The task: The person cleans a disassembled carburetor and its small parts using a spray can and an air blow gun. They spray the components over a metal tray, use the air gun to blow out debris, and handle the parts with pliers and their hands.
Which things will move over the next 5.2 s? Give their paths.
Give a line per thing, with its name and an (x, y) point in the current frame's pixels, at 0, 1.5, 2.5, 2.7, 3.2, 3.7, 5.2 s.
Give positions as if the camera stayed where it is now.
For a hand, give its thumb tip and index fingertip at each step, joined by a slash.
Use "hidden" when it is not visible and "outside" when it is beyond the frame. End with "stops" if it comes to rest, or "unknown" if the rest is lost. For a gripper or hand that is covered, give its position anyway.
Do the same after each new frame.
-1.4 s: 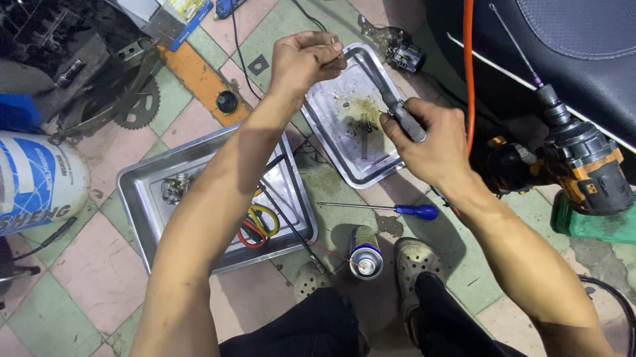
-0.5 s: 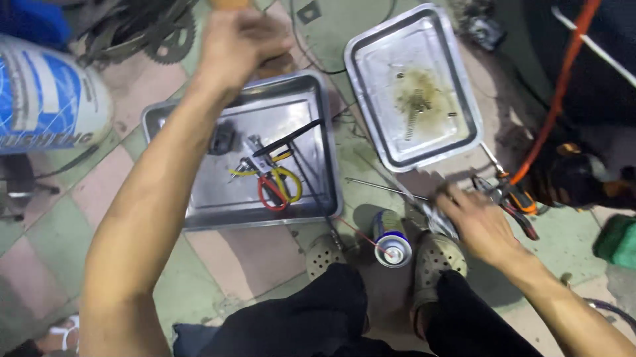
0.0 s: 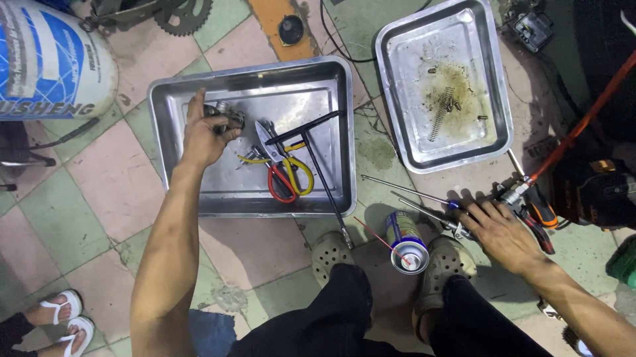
metal carburetor body: (228, 121) (483, 194) (468, 194) (472, 199) (470, 205) (460, 212) (451, 214)
left hand: (241, 131)/(235, 123) (433, 184)/(439, 181) (450, 217)/(468, 213) (448, 222)/(468, 211) (444, 219)/(453, 207) (445, 237)/(446, 225) (461, 242)/(460, 231)
right hand: (484, 230)/(456, 210) (460, 252)/(519, 136) (489, 187)/(444, 182) (478, 192)/(439, 185) (472, 192)/(436, 189) (467, 196)/(425, 201) (456, 205)/(421, 205)

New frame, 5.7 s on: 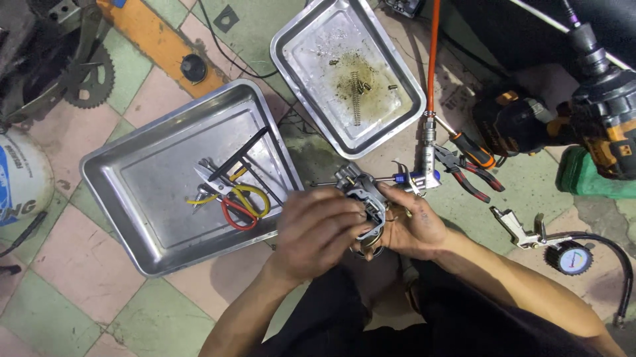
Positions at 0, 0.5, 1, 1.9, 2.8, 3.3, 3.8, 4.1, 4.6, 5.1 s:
metal carburetor body: (364, 201) (314, 195) (326, 186) (343, 202) (353, 210) (355, 212) (357, 216) (357, 205) (361, 201) (357, 198)
red and black pliers: (465, 173) (462, 166) (472, 192) (395, 247) (391, 248) (394, 251) (389, 258) (385, 250) (386, 247) (400, 258)
left hand: (368, 228)/(363, 221) (287, 165)/(338, 166) (300, 161)/(344, 161) (321, 169)/(355, 170) (331, 181)/(346, 176) (327, 182)/(345, 175) (337, 195)/(347, 182) (331, 204)/(342, 177) (339, 187)/(341, 169) (331, 168)/(350, 167)
right hand: (382, 185)/(352, 209) (452, 195)/(471, 175) (482, 217)/(482, 203) (412, 269)/(399, 288) (412, 272)/(420, 289) (422, 273)/(413, 273) (415, 304)/(403, 304) (416, 298)/(401, 294) (413, 300)/(391, 293) (431, 310)/(395, 292)

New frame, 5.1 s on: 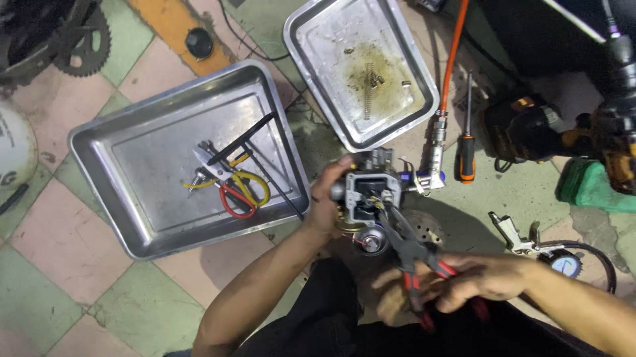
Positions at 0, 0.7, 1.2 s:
metal carburetor body: (370, 193) (396, 161) (452, 149)
left hand: (346, 160)/(365, 161) (386, 105)/(406, 120) outside
right hand: (445, 311)/(406, 291) (472, 156)/(424, 134) (480, 124)/(457, 127)

